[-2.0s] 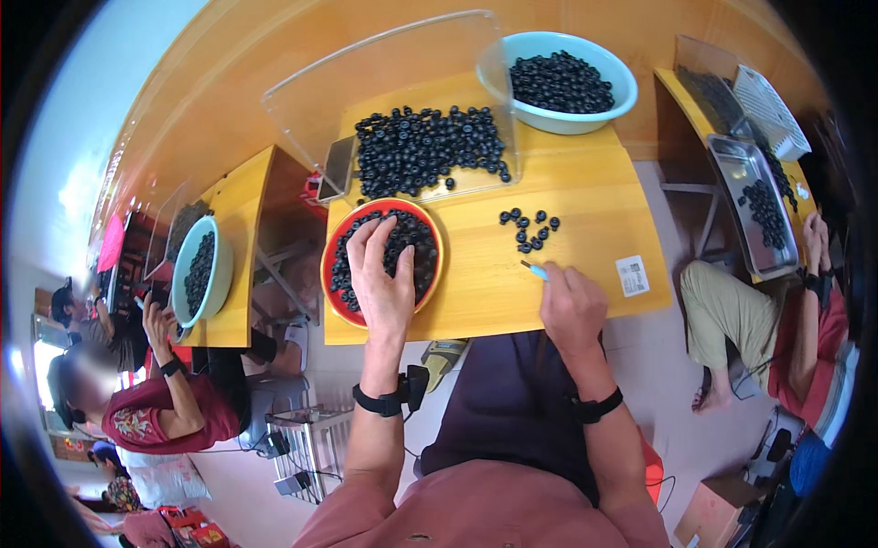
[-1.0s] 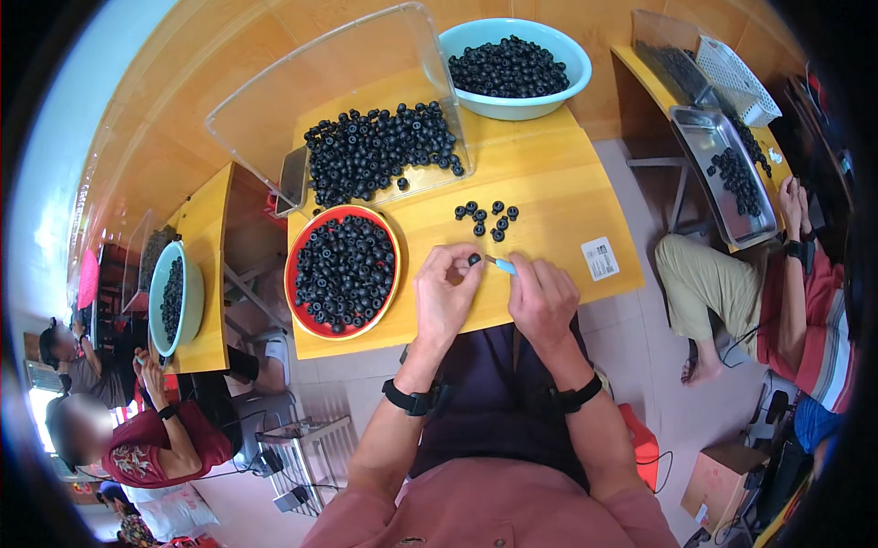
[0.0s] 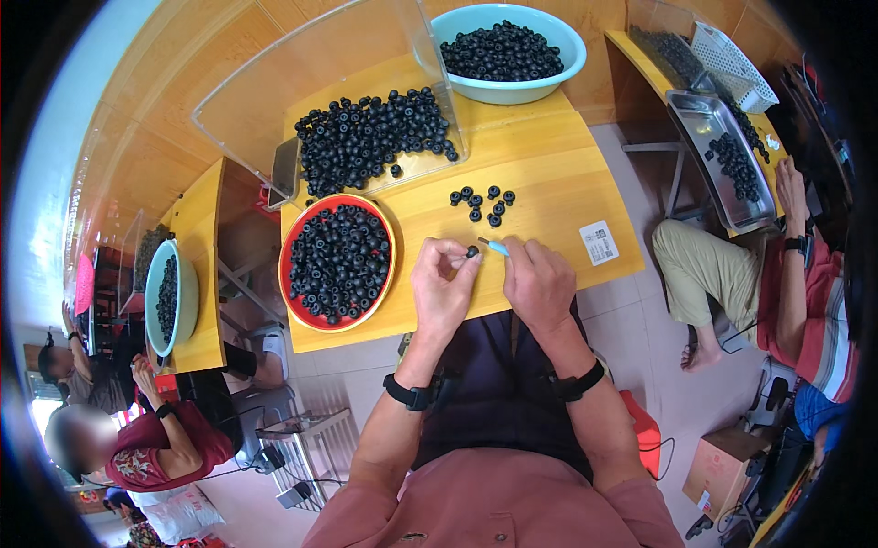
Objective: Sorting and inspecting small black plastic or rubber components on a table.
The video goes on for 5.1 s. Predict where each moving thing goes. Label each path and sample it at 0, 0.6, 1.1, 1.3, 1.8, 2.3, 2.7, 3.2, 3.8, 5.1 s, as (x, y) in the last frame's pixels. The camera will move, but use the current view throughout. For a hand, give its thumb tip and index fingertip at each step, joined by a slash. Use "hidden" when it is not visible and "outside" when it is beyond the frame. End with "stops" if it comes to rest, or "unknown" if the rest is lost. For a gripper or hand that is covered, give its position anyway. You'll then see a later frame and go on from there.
small black ring component: (475, 215) (475, 215) (472, 216) (461, 222) (475, 247) (478, 249) (478, 250) (454, 255) hidden hidden
small black ring component: (456, 197) (456, 197) (456, 197) (456, 197) (456, 197) (456, 197) (456, 197) (456, 197) (455, 198) (475, 250)
left hand: (478, 260)/(464, 244) (360, 243)/(344, 220) (472, 224)/(462, 208) (464, 231)/(457, 220) (477, 254)/(472, 232) (480, 258)/(471, 233) (481, 257)/(463, 254) (456, 260)/(450, 249) (456, 205)/(449, 181) (478, 257)/(470, 240)

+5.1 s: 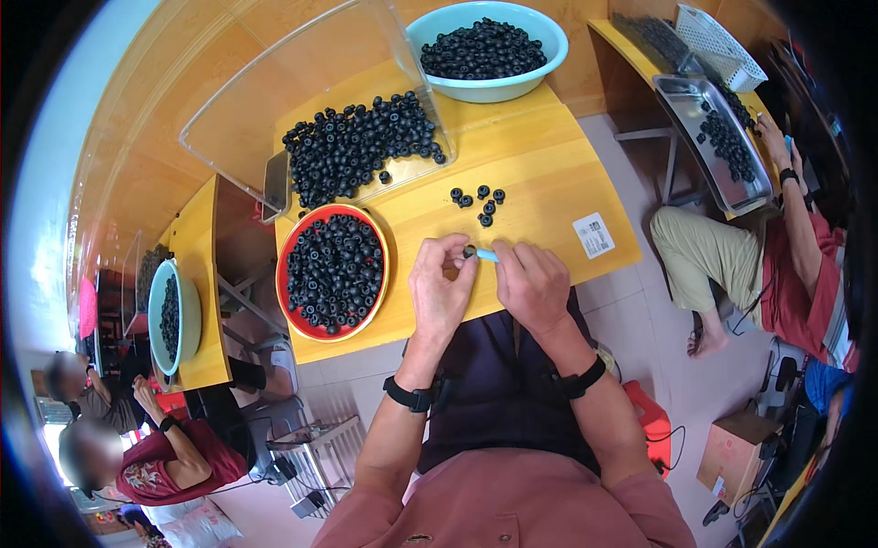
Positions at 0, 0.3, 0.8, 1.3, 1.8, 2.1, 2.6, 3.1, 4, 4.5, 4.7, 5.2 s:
small black ring component: (456, 193) (456, 193) (456, 193) (456, 193) (456, 193) (456, 193) (455, 206) (466, 246) (469, 249) (457, 248) (422, 266) hidden
left hand: (473, 257)/(464, 241) (472, 257)/(454, 243) (473, 258)/(460, 244) (468, 255)/(452, 242) (355, 260)/(342, 241) (441, 211)/(442, 188) (455, 214)/(449, 198) (469, 252)/(459, 240) (474, 257)/(451, 234) (464, 256)/(451, 240) (425, 269)/(420, 256) (453, 212)/(449, 191)

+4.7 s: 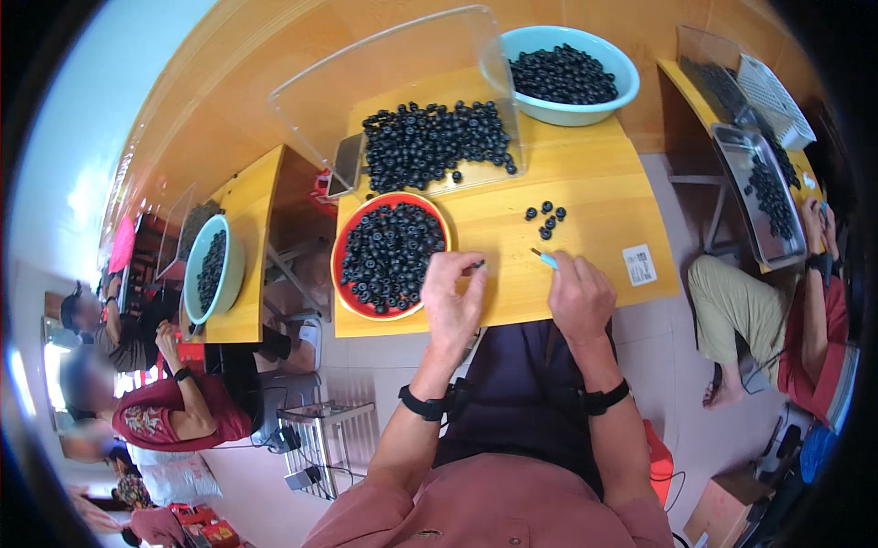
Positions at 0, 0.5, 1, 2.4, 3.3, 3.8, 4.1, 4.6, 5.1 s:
small black ring component: (531, 214) (531, 214) (522, 232) (516, 259) hidden hidden hidden hidden hidden
small black ring component: (545, 233) (545, 233) (545, 233) (545, 233) (540, 239) (536, 244) (527, 254) stops
left hand: (479, 269)/(476, 256) (513, 221)/(512, 200) (522, 238)/(513, 226) (514, 267)/(508, 253) (529, 251)/(533, 237) (532, 254)/(536, 236) (528, 260)/(523, 248) (523, 264)/(514, 249) (526, 267)/(519, 249)

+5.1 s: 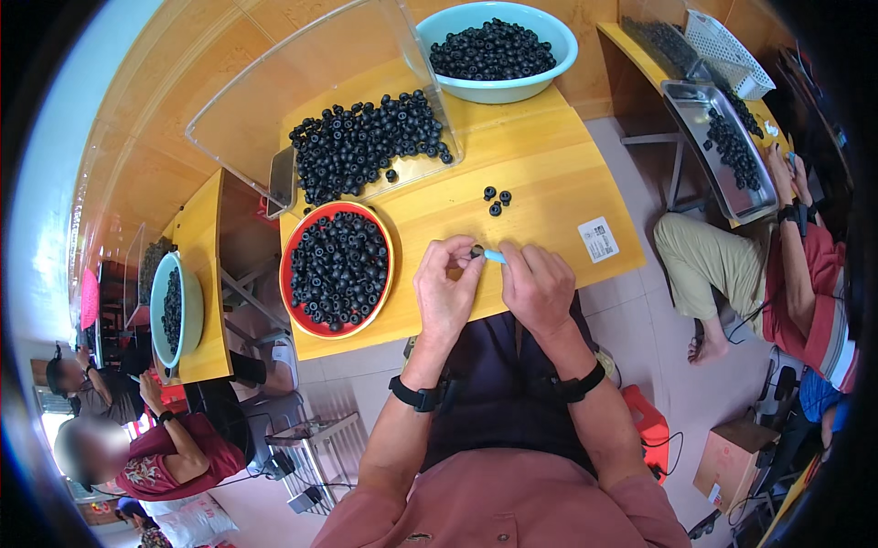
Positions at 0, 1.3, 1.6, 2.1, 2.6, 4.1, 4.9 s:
small blue-handled knife: (494, 255) (507, 235) (512, 229) (510, 229) (506, 232) (493, 260) (517, 242)
small black ring component: (476, 251) (478, 239) (480, 232) (480, 232) (476, 230) (478, 254) (475, 251)
left hand: (480, 259)/(469, 241) (488, 242)/(476, 230) (489, 237)/(481, 222) (486, 236)/(481, 222) (476, 235)/(474, 222) (480, 265)/(471, 243) (482, 254)/(476, 245)
right hand: (507, 258)/(507, 246) (517, 242)/(517, 232) (521, 236)/(522, 228) (520, 236)/(520, 230) (516, 239)/(515, 230) (507, 263)/(507, 250) (529, 249)/(525, 236)

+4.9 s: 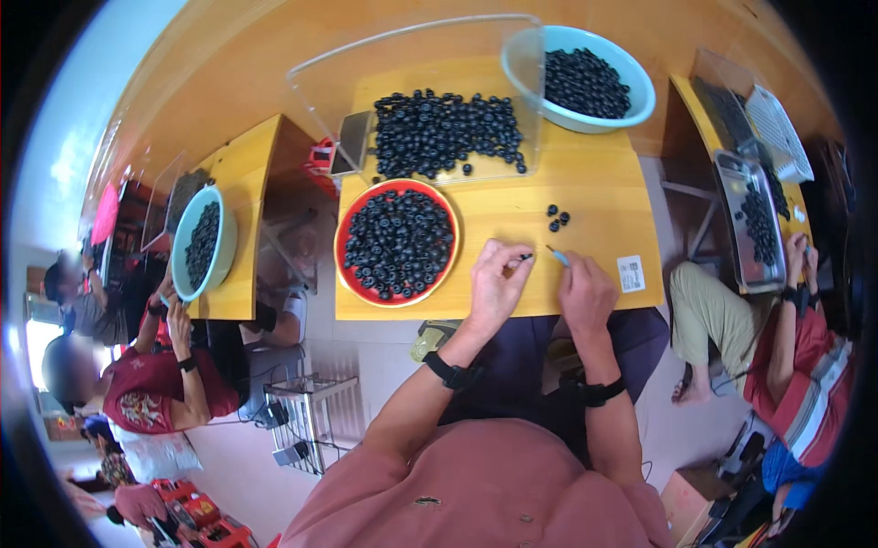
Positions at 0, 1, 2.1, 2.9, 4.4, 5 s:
small blue-handled knife: (560, 256) (541, 267) (578, 254) (561, 257) (551, 256) (559, 257)
small black ring component: (554, 225) (554, 225) (554, 225) (534, 247) (532, 249) hidden
left hand: (530, 260)/(527, 251) (530, 266)/(526, 249) (540, 240)/(533, 225) (534, 252)/(534, 239) (534, 255)/(530, 243) (493, 235)/(494, 215)

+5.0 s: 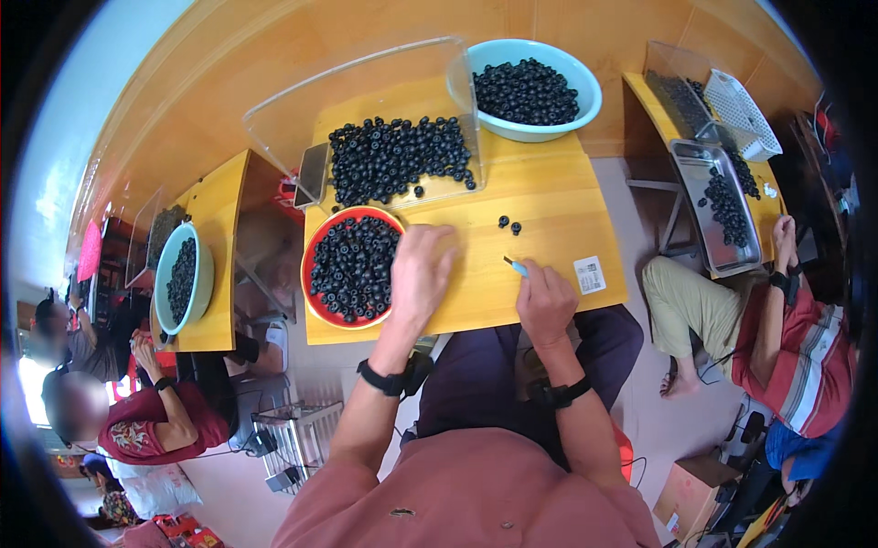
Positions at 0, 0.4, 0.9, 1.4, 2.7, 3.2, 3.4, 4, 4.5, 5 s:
small black ring component: (503, 221) (498, 219) (488, 256) (494, 266) (481, 268) (485, 266) stops
left hand: (448, 252)/(447, 233) (499, 225)/(502, 209) (492, 264)/(487, 252) (494, 273)/(491, 254) (486, 274)/(481, 264) (489, 272)/(488, 259) stops

